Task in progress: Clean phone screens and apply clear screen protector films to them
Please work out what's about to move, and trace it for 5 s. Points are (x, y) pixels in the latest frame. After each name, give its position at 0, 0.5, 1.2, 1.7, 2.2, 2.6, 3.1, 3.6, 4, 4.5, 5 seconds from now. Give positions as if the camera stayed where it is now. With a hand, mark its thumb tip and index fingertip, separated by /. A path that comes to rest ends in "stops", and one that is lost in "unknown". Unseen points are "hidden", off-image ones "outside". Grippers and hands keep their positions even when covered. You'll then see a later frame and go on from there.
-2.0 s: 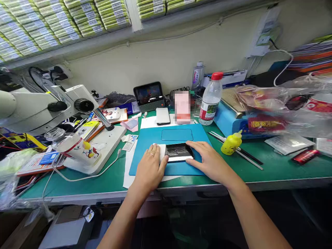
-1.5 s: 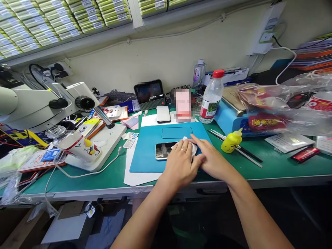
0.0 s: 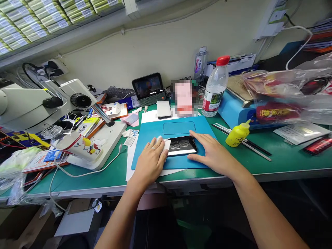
white cleaning wipe: (165, 145) (194, 144) (190, 152) (168, 148) (168, 146) (192, 143) (200, 149) (162, 154) (163, 146) (167, 144) (194, 144)
left hand: (166, 150)/(165, 142) (206, 152)/(193, 136) (199, 165)/(189, 147) (173, 156)/(166, 145) (174, 151)/(167, 143) (203, 149)/(190, 136) (212, 162)/(199, 144) (170, 164)/(161, 149) (167, 154)/(162, 142) (175, 153)/(166, 138) (203, 155)/(194, 137)
right hand: (187, 155)/(187, 131) (197, 139)/(191, 128) (195, 141)/(190, 131) (193, 143)/(188, 132) (195, 144)/(190, 133) (204, 140)/(193, 130) (203, 140)/(192, 131) (195, 141)/(190, 131) stops

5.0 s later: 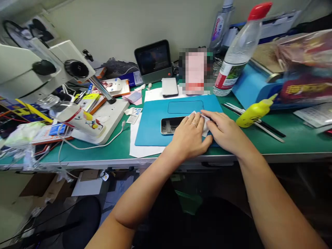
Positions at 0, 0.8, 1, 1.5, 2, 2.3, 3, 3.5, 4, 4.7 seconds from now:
white cleaning wipe: (204, 123) (179, 135) (176, 138) (170, 129) (196, 121) (203, 125) (175, 132) (174, 128) (203, 127) (169, 125)
left hand: (213, 135)/(205, 116) (181, 147)/(176, 130) (178, 152)/(171, 133) (171, 135)/(166, 123) (201, 127)/(190, 114) (210, 133)/(198, 118) (178, 140)/(171, 126) (175, 136)/(168, 123) (212, 139)/(199, 122) (172, 133)/(165, 120)
right hand: (207, 120)/(198, 112) (209, 122)/(198, 114) (209, 122)/(199, 114) (208, 121)/(200, 114) (209, 121)/(200, 113) (210, 121)/(199, 113) (196, 132)/(194, 115) stops

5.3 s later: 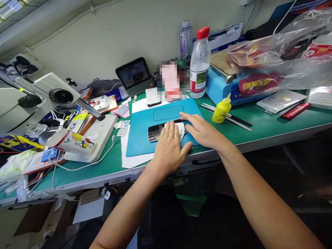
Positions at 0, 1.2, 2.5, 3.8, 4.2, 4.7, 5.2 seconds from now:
white cleaning wipe: (179, 129) (141, 125) (133, 135) (133, 135) (133, 135) hidden hidden
clear screen protector with black rim: (168, 113) (168, 113) (167, 115) (164, 117) (165, 120) (165, 124) (166, 126)
left hand: (192, 142)/(176, 125) (146, 125)/(146, 122) (155, 124)/(154, 111) (146, 108)/(156, 115) (146, 108)/(159, 117) (145, 127)/(148, 125) (152, 143)/(152, 124)
right hand: (187, 124)/(178, 113) (184, 122)/(178, 114) (182, 121)/(185, 102) (170, 124)/(174, 96) (174, 127)/(170, 103) (178, 131)/(175, 114) (177, 132)/(174, 115)

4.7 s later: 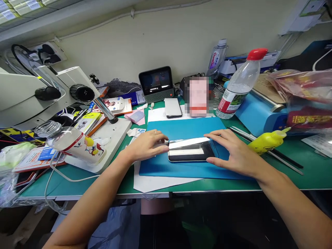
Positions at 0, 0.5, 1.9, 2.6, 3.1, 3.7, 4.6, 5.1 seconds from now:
white cleaning wipe: hidden hidden hidden hidden (161, 143) (159, 146) (177, 149) (209, 150)
clear screen protector with black rim: (190, 145) (190, 147) (190, 149) (190, 150) (196, 153) stops
left hand: (171, 146)/(169, 142) (175, 167)/(173, 141) (174, 163)/(174, 143) (175, 163)/(174, 143) (166, 146)/(167, 140) (159, 142)/(160, 144) (172, 149)/(173, 154) (200, 149)/(200, 153)

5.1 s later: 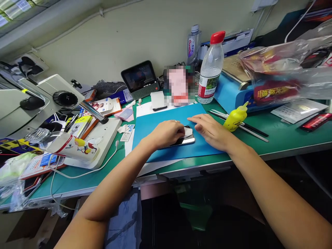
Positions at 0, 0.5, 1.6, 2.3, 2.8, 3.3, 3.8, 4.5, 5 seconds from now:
white cleaning wipe: (187, 132) (195, 126) (163, 135) (174, 139) (180, 131) (179, 142) (163, 139) (182, 137) (159, 139)
left hand: (181, 133)/(182, 137) (188, 126)/(189, 129) (174, 156)/(172, 137) (194, 166)/(185, 139) (204, 151)/(188, 128) (201, 168)/(187, 140) (187, 155)/(171, 134) (213, 158)/(191, 133) (178, 151)/(165, 134)

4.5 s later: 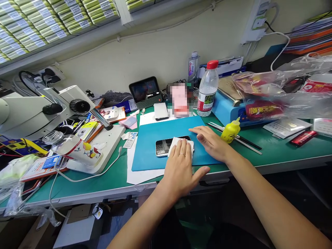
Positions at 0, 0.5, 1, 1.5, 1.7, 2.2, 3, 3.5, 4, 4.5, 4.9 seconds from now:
white cleaning wipe: (182, 146) (161, 147) (164, 144) (165, 142) (162, 147) (171, 148) (178, 141) (162, 151) (179, 144) (160, 148) (174, 138)
left hand: (210, 166)/(190, 142) (178, 159)/(166, 142) (181, 155)/(171, 140) (178, 149)/(172, 138) (176, 158)/(169, 143) (195, 165)/(182, 146) (194, 149)/(186, 136) (179, 164)/(173, 147) (204, 158)/(189, 140) (184, 163)/(171, 145) (199, 154)/(187, 135)
right hand: (197, 135)/(186, 130) (195, 137)/(186, 130) (196, 136)/(186, 131) (195, 136)/(186, 131) (195, 137)/(186, 131) (195, 137)/(185, 131) (195, 137)/(186, 129) (197, 138)/(186, 128) (198, 137)/(186, 130) (188, 143)/(184, 131) (191, 139)/(185, 132)

